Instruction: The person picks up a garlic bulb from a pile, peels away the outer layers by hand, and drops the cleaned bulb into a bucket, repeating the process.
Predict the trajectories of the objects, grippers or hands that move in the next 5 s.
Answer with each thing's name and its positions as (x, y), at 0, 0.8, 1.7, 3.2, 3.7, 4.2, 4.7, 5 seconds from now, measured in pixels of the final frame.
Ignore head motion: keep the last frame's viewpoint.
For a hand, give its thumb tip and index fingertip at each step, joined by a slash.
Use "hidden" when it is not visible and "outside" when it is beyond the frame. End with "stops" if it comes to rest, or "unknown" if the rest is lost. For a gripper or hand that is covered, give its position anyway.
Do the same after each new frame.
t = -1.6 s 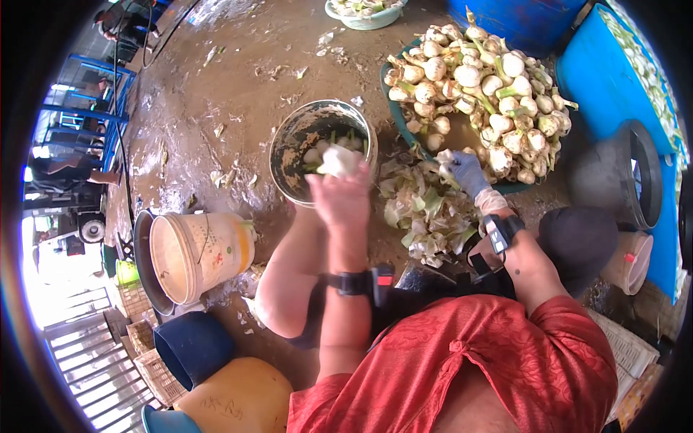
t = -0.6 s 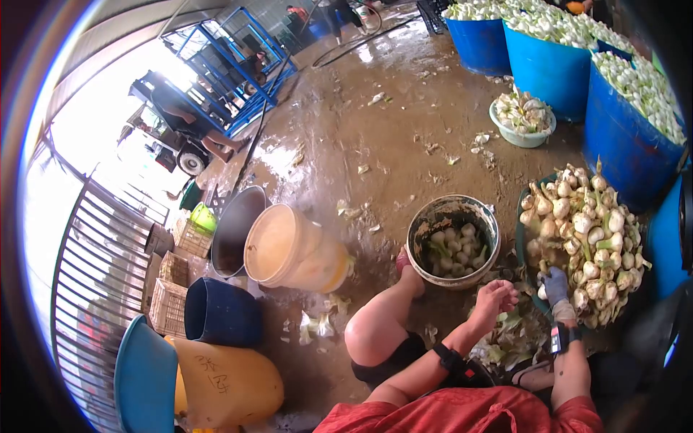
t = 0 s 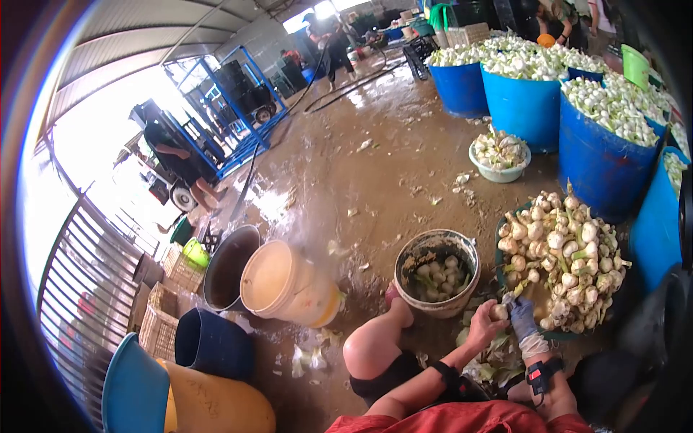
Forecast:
garlic bulb with green stem: (501, 311) (503, 318) (503, 315) (492, 319) (553, 309) hidden hidden hidden
garlic bulb with long green stem: hidden hidden hidden hidden hidden (530, 301) (512, 298) (497, 303)
left hand: (505, 320)/(496, 302) (496, 304)/(508, 317) (508, 322)/(507, 305) (501, 314)/(498, 316) (512, 313)/(512, 325) (506, 315)/(508, 320) (501, 308)/(503, 308) (503, 310)/(496, 298)
right hand: (506, 297)/(508, 305) (510, 322)/(513, 316) (518, 305)/(526, 301) (511, 341)/(518, 315) (557, 337)/(553, 333) (526, 301)/(537, 305) (522, 282)/(516, 284) (514, 291)/(506, 297)

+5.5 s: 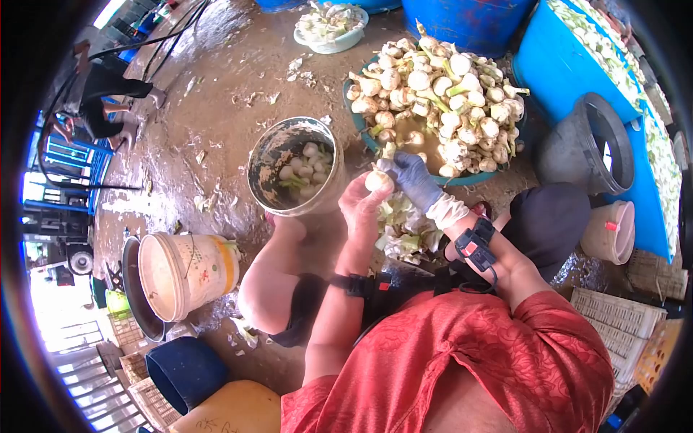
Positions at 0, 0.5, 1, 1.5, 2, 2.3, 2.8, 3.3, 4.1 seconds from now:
garlic bulb with long green stem: (379, 181) (380, 182) (377, 179) (382, 181) (381, 187) (377, 184) (368, 194) (361, 195) hidden
left hand: (386, 187)/(376, 173) (360, 175)/(377, 168) (365, 177)/(379, 172) (374, 180)/(384, 172) (373, 176)/(385, 180) (382, 180)/(378, 175) (359, 185)/(377, 177) (342, 186)/(367, 170) (338, 171)/(357, 170)
right hand: (380, 163)/(380, 172) (391, 172)/(386, 169) (399, 179)/(404, 172) (395, 173)/(392, 169) (397, 188)/(394, 172) (407, 185)/(402, 178) (412, 178)/(413, 164) (381, 209)/(380, 184) (408, 137)/(405, 126)

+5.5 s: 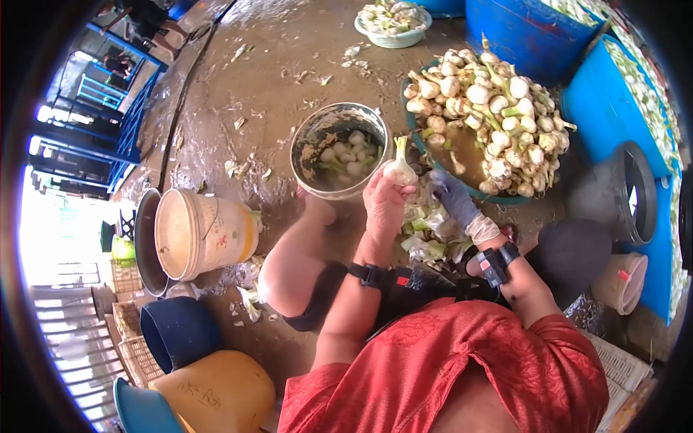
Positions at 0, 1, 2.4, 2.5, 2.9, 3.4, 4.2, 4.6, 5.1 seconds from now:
garlic bulb with short stem: (400, 172) (417, 182) (430, 193) (432, 193) (431, 192) (436, 194) (436, 192) (401, 186) (319, 146)
left hand: (390, 173)/(398, 163) (400, 172)/(419, 174) (437, 192)/(436, 181) (438, 198)/(434, 184) (438, 197)/(431, 183) (442, 203)/(438, 181) (439, 206)/(437, 173) (382, 174)/(405, 168) (332, 165)/(362, 152)
right hand: (427, 191)/(430, 181) (434, 180)/(430, 167) (437, 190)/(434, 176) (442, 193)/(439, 182) (445, 188)/(440, 177) (458, 166)/(452, 166) (460, 173)/(458, 173) (458, 190)/(458, 184) (440, 199)/(446, 195)

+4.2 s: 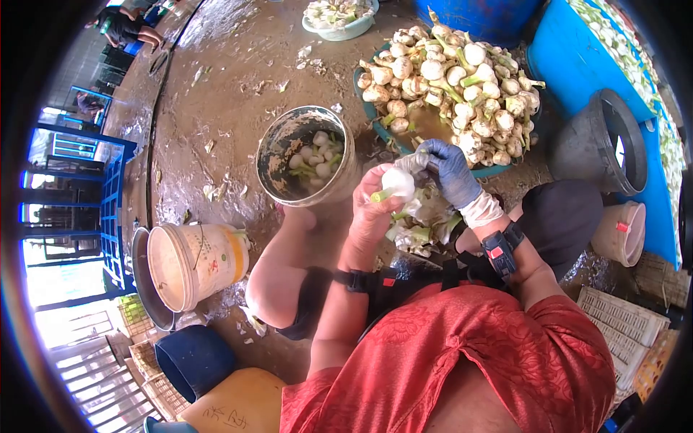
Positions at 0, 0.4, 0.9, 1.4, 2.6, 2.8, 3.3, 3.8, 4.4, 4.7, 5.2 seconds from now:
garlic bulb with short stem: (396, 183) (360, 183) (274, 160) hidden hidden hidden hidden hidden hidden hidden hidden
small garlic bulb: hidden (425, 146) (425, 146) (425, 150) (377, 174) (378, 175) (391, 185) (387, 183) (381, 168) (391, 168) (408, 176)
left hand: (398, 199)/(394, 163) (338, 175)/(361, 165) (290, 177)/(317, 156) (375, 166)/(379, 169) (391, 174)/(389, 168) (388, 172)/(387, 168) (379, 167)/(399, 174) (395, 171)/(396, 161) (392, 171)/(393, 162) (406, 179)/(393, 154) (414, 188)/(409, 170)
right hand: (419, 157)/(417, 158) (419, 176)/(419, 170) (409, 186)/(415, 180) (420, 140)/(417, 144) (396, 159)/(395, 158) (399, 157)/(398, 156) (407, 175)/(405, 166) (404, 173)/(402, 168) (416, 160)/(420, 152) (418, 173)/(412, 149) (421, 165)/(423, 165)

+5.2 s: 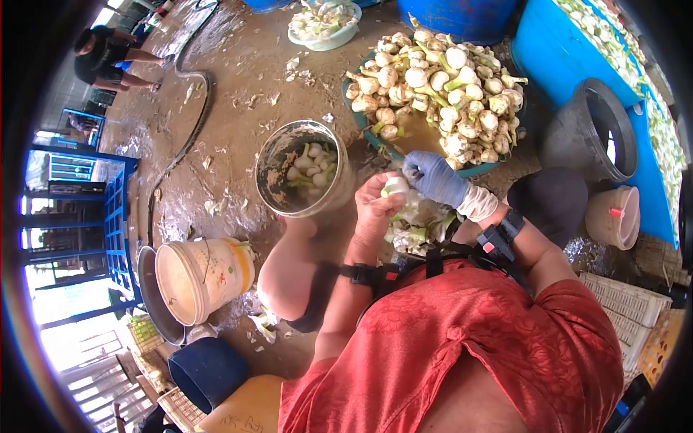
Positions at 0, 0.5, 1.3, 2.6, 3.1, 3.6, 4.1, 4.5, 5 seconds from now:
small garlic bulb: (396, 186) (396, 187) (294, 170) hidden hidden hidden hidden hidden hidden
large garlic bulb: hidden hidden hidden (388, 167) (392, 173) (380, 174) (389, 176) (394, 182) (391, 183)
left hand: (403, 196)/(398, 179) (401, 194)/(393, 179) (292, 184)/(319, 164) (392, 174)/(382, 159) (399, 186)/(385, 166) (367, 177)/(371, 160) (382, 173)/(392, 166) (401, 181)/(398, 174) (396, 180)/(400, 185)
right hand: (409, 173)/(410, 173) (408, 178)/(410, 176) (394, 176)/(402, 176) (412, 167)/(406, 155) (411, 170)/(413, 170) (429, 186)/(433, 187) (399, 181)/(400, 173) (401, 179)/(401, 176) (405, 179)/(402, 177)

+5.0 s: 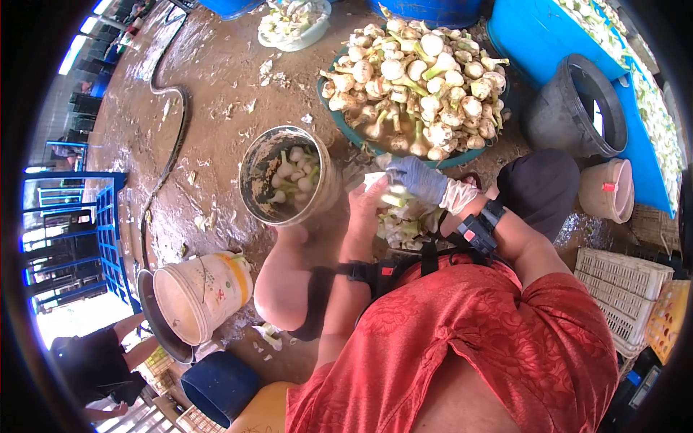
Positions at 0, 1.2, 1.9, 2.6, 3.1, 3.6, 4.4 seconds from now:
large garlic bulb: (376, 183) (504, 11) hidden hidden hidden hidden hidden
garlic bulb with green stem: hidden hidden hidden (369, 171) (365, 176) (362, 177) (342, 179)
left hand: (381, 179)/(386, 184) (371, 171)/(377, 170) (374, 172)/(378, 171) (383, 178)/(355, 163) (347, 175)/(357, 167) (344, 172)/(366, 171) (334, 173)/(339, 163)
right hand: (390, 177)/(387, 175) (507, 45)/(504, 45) (387, 138)/(397, 135) (364, 155)/(369, 164) (378, 168)/(378, 168) (381, 170)/(374, 165) (406, 170)/(405, 161)

